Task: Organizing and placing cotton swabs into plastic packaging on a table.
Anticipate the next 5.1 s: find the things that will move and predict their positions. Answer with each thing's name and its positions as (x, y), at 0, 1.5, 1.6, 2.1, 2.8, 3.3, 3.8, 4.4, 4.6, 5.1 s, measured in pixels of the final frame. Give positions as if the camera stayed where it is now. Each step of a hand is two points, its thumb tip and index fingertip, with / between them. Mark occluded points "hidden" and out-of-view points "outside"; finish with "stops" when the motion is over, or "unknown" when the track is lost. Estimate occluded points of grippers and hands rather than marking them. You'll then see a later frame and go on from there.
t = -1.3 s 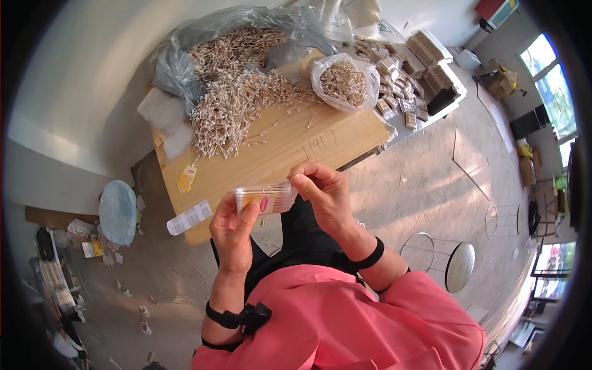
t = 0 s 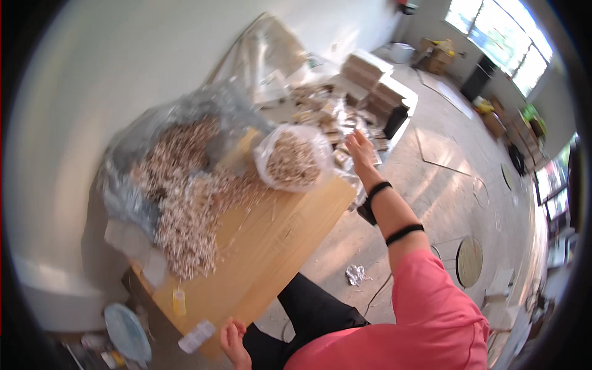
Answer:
small empty clear plastic bag: hidden (181, 327) (187, 335) (206, 341) (203, 351) (167, 354) (171, 346) (174, 351) (175, 353) (190, 346)
left hand: (229, 324)/(231, 319) (179, 336)/(177, 336) (184, 344)/(181, 343) (214, 344)/(213, 343) (216, 349)/(209, 350) (179, 350)/(176, 351) (181, 344)/(179, 344) (195, 345)/(184, 345) (197, 347)/(185, 353) (200, 342)/(196, 343)
right hand: (350, 136)/(352, 131) (203, 311)/(200, 299) (206, 323)/(205, 317) (221, 343)/(227, 339) (215, 343)/(210, 343) (218, 353)/(208, 345) (224, 345)/(216, 340) (175, 333)/(165, 327) (187, 339)/(178, 333) (196, 323)/(189, 319)

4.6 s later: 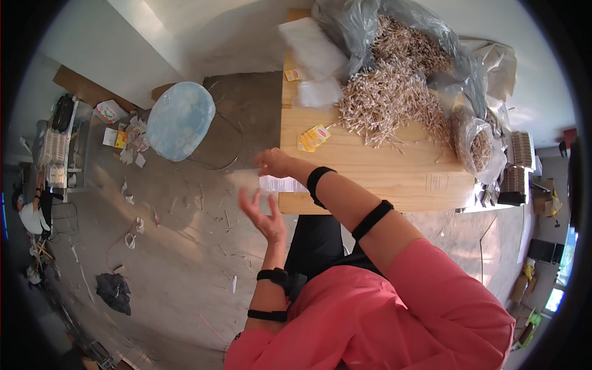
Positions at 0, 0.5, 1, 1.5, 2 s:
small empty clear plastic bag: (246, 180) (257, 185) (267, 179) stops
small bunch of cotton swabs: hidden hidden hidden (383, 142) (362, 161)
left hand: (271, 193)/(249, 188) (269, 190)/(257, 187) (277, 194)/(277, 164) (345, 198)/(347, 187) (339, 170)/(339, 157)
right hand: (258, 176)/(253, 164) (301, 171)/(296, 162) (350, 195)/(349, 193) (383, 148)/(384, 144) (376, 168)/(376, 166)

